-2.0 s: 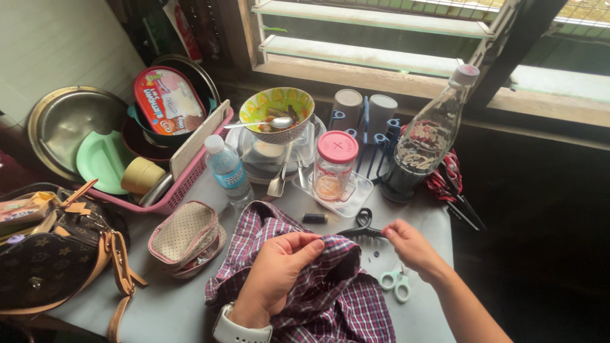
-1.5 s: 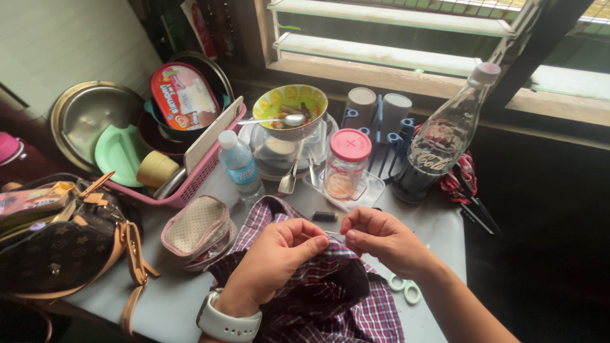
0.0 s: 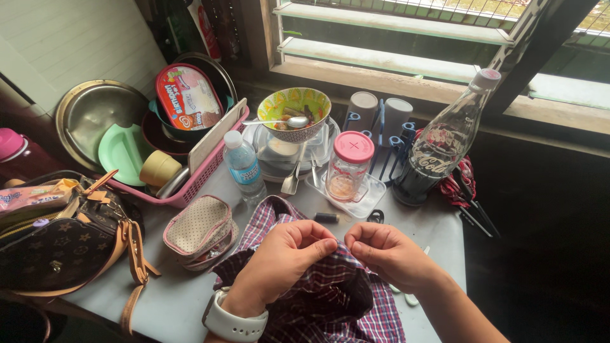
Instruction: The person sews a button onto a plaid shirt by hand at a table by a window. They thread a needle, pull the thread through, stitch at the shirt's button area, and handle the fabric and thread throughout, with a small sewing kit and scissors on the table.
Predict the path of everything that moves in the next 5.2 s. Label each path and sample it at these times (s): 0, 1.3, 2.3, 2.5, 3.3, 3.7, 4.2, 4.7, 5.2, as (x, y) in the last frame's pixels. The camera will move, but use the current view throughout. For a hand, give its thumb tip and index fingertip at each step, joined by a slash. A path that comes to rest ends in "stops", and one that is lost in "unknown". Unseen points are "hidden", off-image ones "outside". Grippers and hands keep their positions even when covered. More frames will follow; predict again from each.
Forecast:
purple plaid shirt: (316, 281) (319, 286) (321, 283) (320, 283) (330, 284) (326, 293) (321, 287) (284, 261) (284, 261)
sewing needle with thread: (345, 243) (343, 242) hidden hidden hidden hidden hidden hidden (363, 256)
small dark button: (388, 256) (388, 256) (388, 256) (388, 256) (388, 256) (388, 257) (370, 242) (355, 259) (361, 257)
left hand: (332, 245)/(334, 247) (340, 247)/(341, 247) (330, 233)/(335, 234) (329, 229)/(332, 230) (336, 242)/(337, 238) (339, 253)/(347, 246) (325, 248)/(325, 234) (348, 263)/(347, 251) (350, 261)/(353, 244)
right hand: (353, 246)/(350, 248) (352, 250)/(347, 250) (452, 194)/(428, 193) (464, 190)/(460, 192) (397, 259)/(395, 254) (388, 257)/(392, 256) (377, 241)/(372, 240) (365, 253)/(358, 252) (374, 264)/(370, 264)

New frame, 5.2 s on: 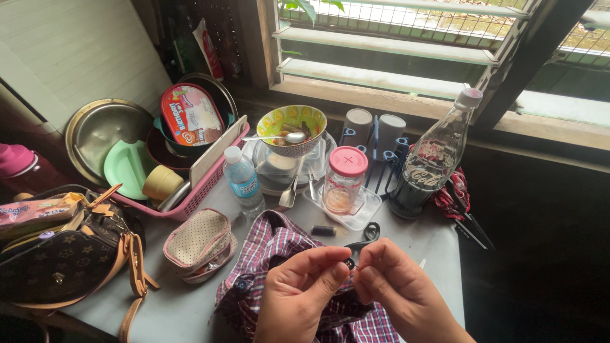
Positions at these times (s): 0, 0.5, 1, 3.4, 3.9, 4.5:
purple plaid shirt: (272, 259) (272, 259) (272, 259) (310, 303) (303, 308) (306, 311)
sewing needle with thread: (355, 265) (360, 266) (365, 267) (586, 216) (344, 281) (341, 278)
small dark button: (350, 263) (359, 269) (368, 275) (323, 267) (321, 275) (322, 284)
left hand: (343, 270)/(345, 253) (352, 273)/(356, 258) (355, 270)/(355, 262) (321, 266)/(328, 261) (318, 264)/(329, 265) (321, 268)/(330, 266)
right hand: (365, 272)/(362, 272) (366, 274)/(362, 271) (364, 281)/(358, 266) outside/(607, 217) (361, 293)/(359, 284) (355, 292)/(351, 282)

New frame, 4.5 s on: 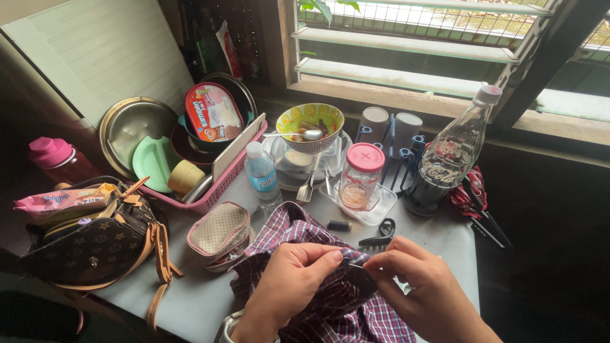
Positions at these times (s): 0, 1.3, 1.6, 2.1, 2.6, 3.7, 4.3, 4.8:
purple plaid shirt: (329, 288) (338, 293) (341, 295) (351, 302) (355, 301) (349, 278) (345, 278) (334, 274)
sewing needle with thread: (358, 266) (356, 263) (352, 264) (352, 258) hidden hidden (340, 222) (341, 207)
left hand: (339, 256)/(348, 255) (343, 256)/(344, 245) (343, 256)/(343, 244) (346, 259)/(349, 249) (349, 259)/(354, 240) (349, 255)/(349, 242) (349, 255)/(353, 243) (342, 244)/(347, 238)
right hand: (373, 280)/(369, 270) (363, 276)/(363, 269) (361, 273)/(359, 266) (358, 264)/(359, 259) (365, 245)/(369, 245) (358, 224)/(350, 225) (350, 214)/(344, 221) (348, 210)/(344, 216)

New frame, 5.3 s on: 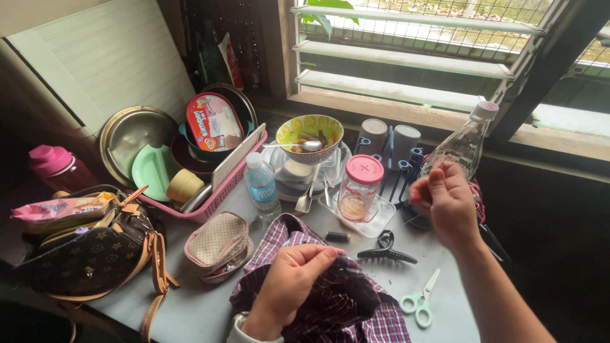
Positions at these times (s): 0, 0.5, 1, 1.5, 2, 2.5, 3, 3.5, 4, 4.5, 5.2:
purple plaid shirt: (322, 291) (319, 290) (320, 304) (323, 292) (327, 287) (336, 286) (321, 260) (321, 260) (320, 256) (325, 304) (328, 303)
sewing needle with thread: (431, 171) (450, 176) (439, 177) (406, 197) (367, 220) (382, 227) (364, 278) (362, 289) (366, 282) (364, 278) (370, 276)
left hand: (332, 254)/(344, 255) (334, 244)/(344, 249) (344, 284)/(348, 271) (338, 263)/(336, 255) (338, 262)/(337, 253) (340, 263)/(339, 256) (340, 300)/(341, 292) (345, 301)/(345, 299) (341, 290)/(345, 284) (355, 283)/(360, 278) (360, 282)/(365, 274)
right hand: (434, 170)/(429, 173) (448, 175)/(457, 175) (438, 177)/(446, 178) (384, 208)/(372, 213) (370, 231)/(361, 237) (383, 240)/(376, 244) (377, 284)/(375, 277) (381, 290)/(376, 286) (384, 285)/(377, 280) (374, 281)/(365, 279) (368, 279)/(362, 278)

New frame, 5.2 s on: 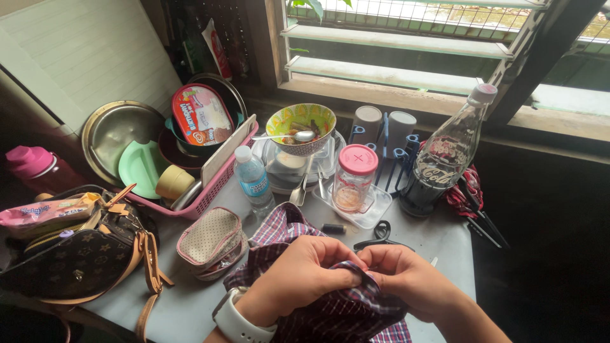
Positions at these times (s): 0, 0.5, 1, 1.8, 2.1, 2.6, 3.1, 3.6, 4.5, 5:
purple plaid shirt: (324, 300) (324, 289) (324, 288) (329, 288) (325, 288) (323, 293) (326, 292) (345, 294) (298, 255) (310, 253)
sewing needle with thread: (366, 270) (333, 245) (354, 249) outside (500, 217) (356, 267) (352, 266) (350, 263) (353, 261) (351, 249)
left hand: (356, 277)/(361, 269) (347, 262)/(347, 243) (348, 258)/(345, 241) (339, 250)/(340, 237) (343, 256)/(348, 252) (341, 259)/(345, 254) (344, 262)/(347, 255) (342, 262)/(343, 250) (343, 266)/(344, 252) (333, 281)/(340, 270)
right hand: (364, 273)/(358, 272) (377, 259)/(378, 244) (419, 234)/(404, 228) outside/(589, 204) (524, 213)/(505, 222) (368, 279)/(362, 275) (366, 277)/(358, 277) (359, 275)/(353, 270) (353, 267)/(348, 264) (378, 259)/(371, 254)

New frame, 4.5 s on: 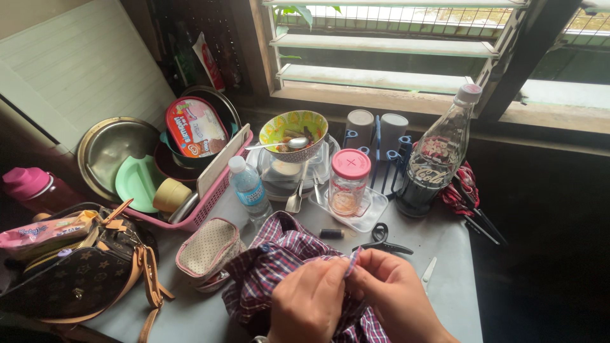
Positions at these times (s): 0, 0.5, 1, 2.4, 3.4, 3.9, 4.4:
purple plaid shirt: (295, 262) (306, 259) (306, 263) (319, 291) (319, 295) (329, 291) (306, 271)
sewing needle with thread: (351, 265) (349, 253) (346, 241) (457, 170) (362, 231) (368, 230) hidden
left hand: (340, 270)/(340, 257) (331, 286)/(336, 275) (342, 296)/(349, 280) (325, 256)/(335, 252) (327, 253)/(333, 258) (329, 264)/(330, 252) (334, 314)/(338, 303)
right hand: (351, 271)/(346, 269) (375, 261)/(368, 257) (348, 249)/(346, 253) (456, 169)/(459, 171) (345, 269)/(360, 248) (357, 266)/(368, 252) (379, 272)/(372, 263)

